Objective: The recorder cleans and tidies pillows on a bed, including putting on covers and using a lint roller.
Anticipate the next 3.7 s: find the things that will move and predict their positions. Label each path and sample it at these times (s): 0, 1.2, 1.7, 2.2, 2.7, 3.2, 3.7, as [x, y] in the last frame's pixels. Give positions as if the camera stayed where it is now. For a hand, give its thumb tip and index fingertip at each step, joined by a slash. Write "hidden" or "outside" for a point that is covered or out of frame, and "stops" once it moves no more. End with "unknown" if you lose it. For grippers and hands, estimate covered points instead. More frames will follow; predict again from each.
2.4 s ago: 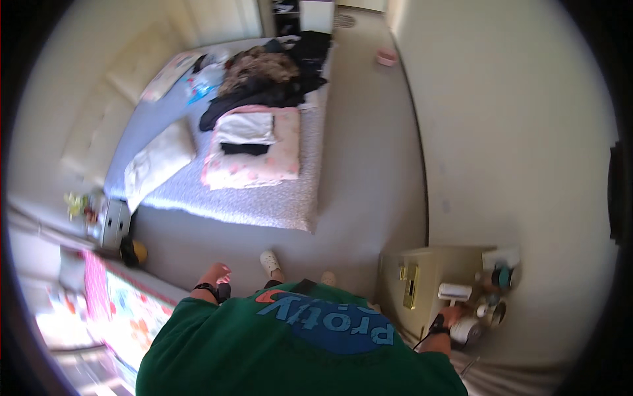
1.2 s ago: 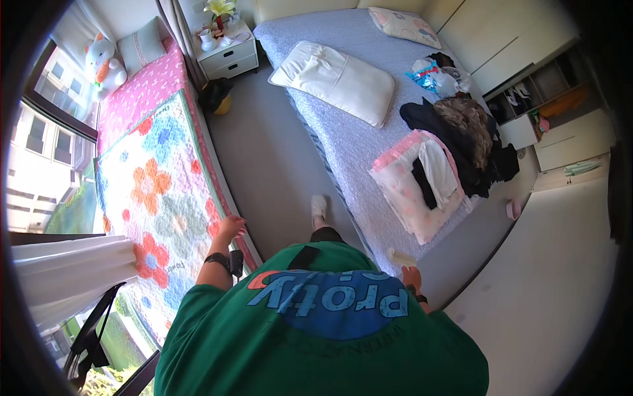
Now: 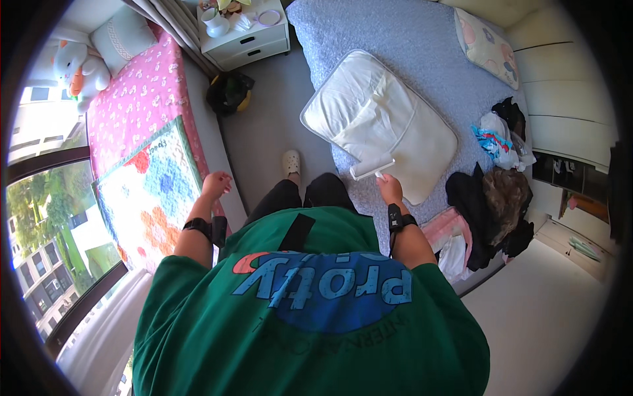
white lint roller: [373, 166] [324, 71] [375, 98] [347, 50] [328, 112] [340, 72] [369, 96]
left hand: [229, 178]/[231, 180] [269, 166]/[271, 167] [268, 166]/[270, 166] [275, 156]/[277, 157] [273, 155]/[275, 156] [271, 155]/[274, 157] [276, 144]/[277, 147]
right hand: [377, 180]/[382, 176] [334, 76]/[337, 76] [385, 104]/[388, 101] [351, 63]/[354, 65] [338, 116]/[340, 119] [347, 86]/[349, 80] [373, 110]/[377, 105]

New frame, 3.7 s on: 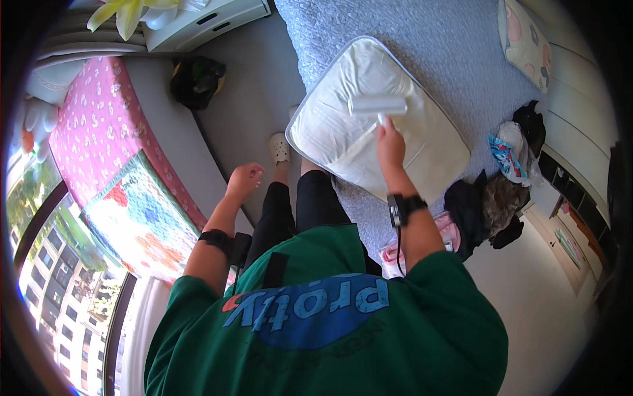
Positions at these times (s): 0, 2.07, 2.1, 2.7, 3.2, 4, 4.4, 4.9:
white lint roller: [378, 105] [386, 212] [390, 207] [426, 167] [390, 222] [459, 178] [476, 229] [428, 172]
cream pillow with bunny print: [376, 124] [376, 124] [376, 124] [376, 124] [381, 131] [391, 141] [420, 127] [398, 87]
left hand: [259, 173]/[261, 173] [278, 160]/[277, 161] [280, 160]/[279, 161] [313, 143]/[309, 143] [339, 111]/[347, 95] [378, 89]/[376, 79] [366, 105]/[382, 103] [338, 86]/[359, 58]
right hand: [381, 127]/[386, 118] [380, 225]/[383, 222] [382, 221]/[385, 218] [413, 183]/[419, 180] [382, 230]/[376, 235] [447, 177]/[443, 180] [463, 218]/[462, 216] [432, 184]/[434, 182]

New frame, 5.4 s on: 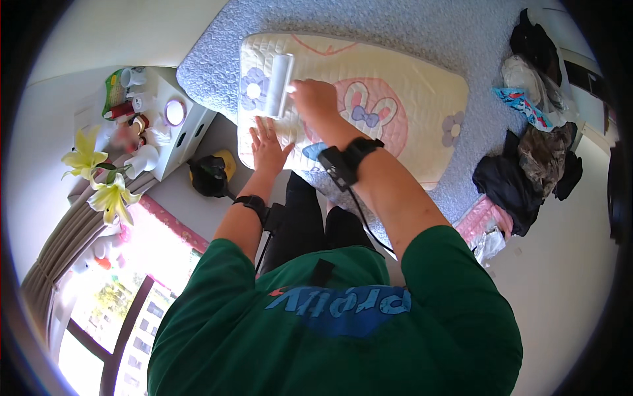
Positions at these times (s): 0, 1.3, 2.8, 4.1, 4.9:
white lint roller: [280, 86] [396, 79] [411, 206] [318, 124] [305, 91]
cream pillow with bunny print: [354, 107] [354, 107] [354, 107] [338, 108] [341, 107]
left hand: [292, 145]/[269, 117] [307, 140]/[312, 106] [306, 138]/[305, 107] [264, 157]/[266, 156] [264, 162]/[266, 162]
right hand: [295, 94]/[297, 90] [406, 94]/[408, 90] [413, 223]/[417, 220] [336, 131]/[333, 121] [320, 98]/[321, 89]

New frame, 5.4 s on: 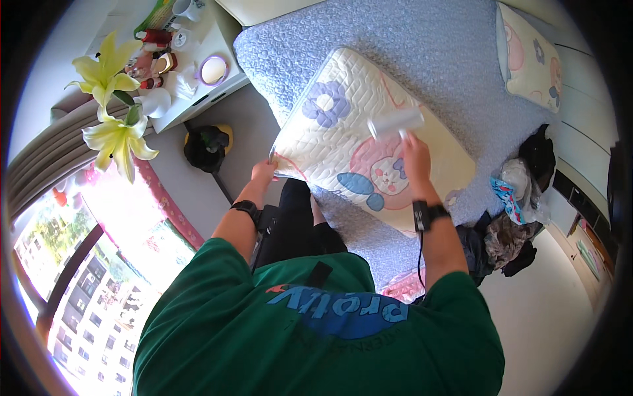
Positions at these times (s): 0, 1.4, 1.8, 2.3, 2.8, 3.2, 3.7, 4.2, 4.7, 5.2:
white lint roller: [397, 123] [439, 239] [404, 247] [414, 224] [379, 255] [376, 254] [384, 268] [348, 286] [335, 302] [271, 315]
cream pillow with bunny print: [371, 142] [371, 182] [464, 170] [473, 102] [439, 75] [448, 69] [441, 54] [452, 77] stops
left hand: [278, 161]/[277, 163] [273, 79]/[267, 83] [558, 34]/[538, 18] [432, 48]/[436, 26] [365, 27]/[350, 8] [417, 9]/[401, 5] outside [306, 139]/[318, 121] [297, 148]/[294, 145] [351, 245]/[349, 242]
right hand: [406, 140]/[406, 132] [428, 238]/[425, 233] [387, 244]/[382, 241] [401, 232]/[397, 229] [370, 265]/[367, 265] [366, 266]/[364, 266] [372, 279]/[370, 277] [337, 296]/[334, 295] [322, 307]/[321, 305] [262, 311]/[259, 309]

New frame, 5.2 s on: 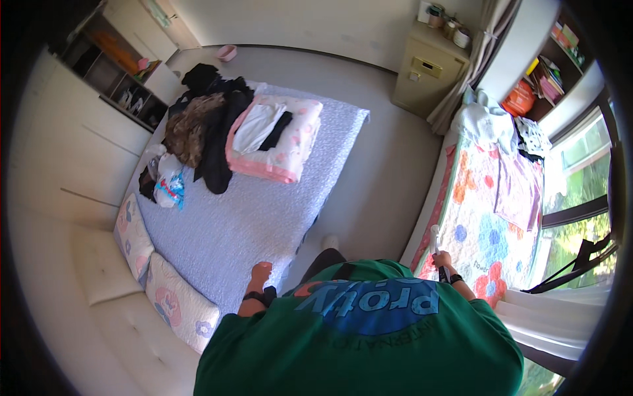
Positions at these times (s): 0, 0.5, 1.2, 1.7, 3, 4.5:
white lint roller: [435, 238] [441, 196] [434, 41] [379, 11] [257, 9] [188, 46]
left hand: [270, 266]/[271, 266] [299, 191]/[300, 193] [321, 125]/[323, 126] [318, 75]/[317, 79] [248, 42]/[250, 45] [174, 74]/[177, 73]
right hand: [432, 255]/[433, 258] [437, 210]/[437, 213] [430, 46]/[426, 50] [378, 15]/[374, 15] [263, 10]/[264, 11] [194, 45]/[195, 46]

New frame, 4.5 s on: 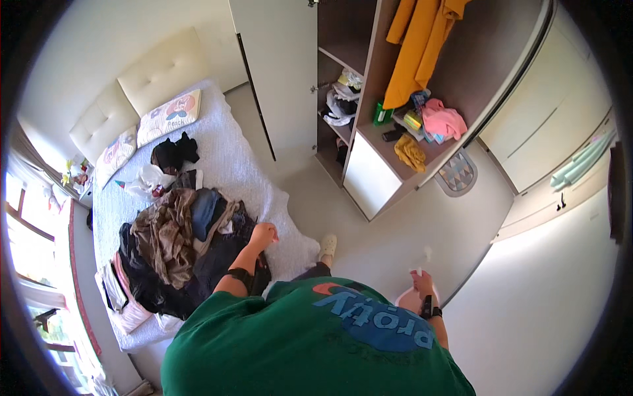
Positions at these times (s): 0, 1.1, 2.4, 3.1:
white lint roller: [423, 261] [367, 181] [298, 116] [257, 76]
cream wardrobe door with black handle: [282, 79] [290, 69] [301, 30] [301, 30]
left hand: [272, 230]/[275, 236] [267, 72]/[261, 76] [254, 96]/[256, 99] [221, 151]/[224, 153]
right hand: [413, 277]/[412, 277] [377, 190]/[374, 190] [305, 119]/[312, 119] [261, 79]/[265, 81]

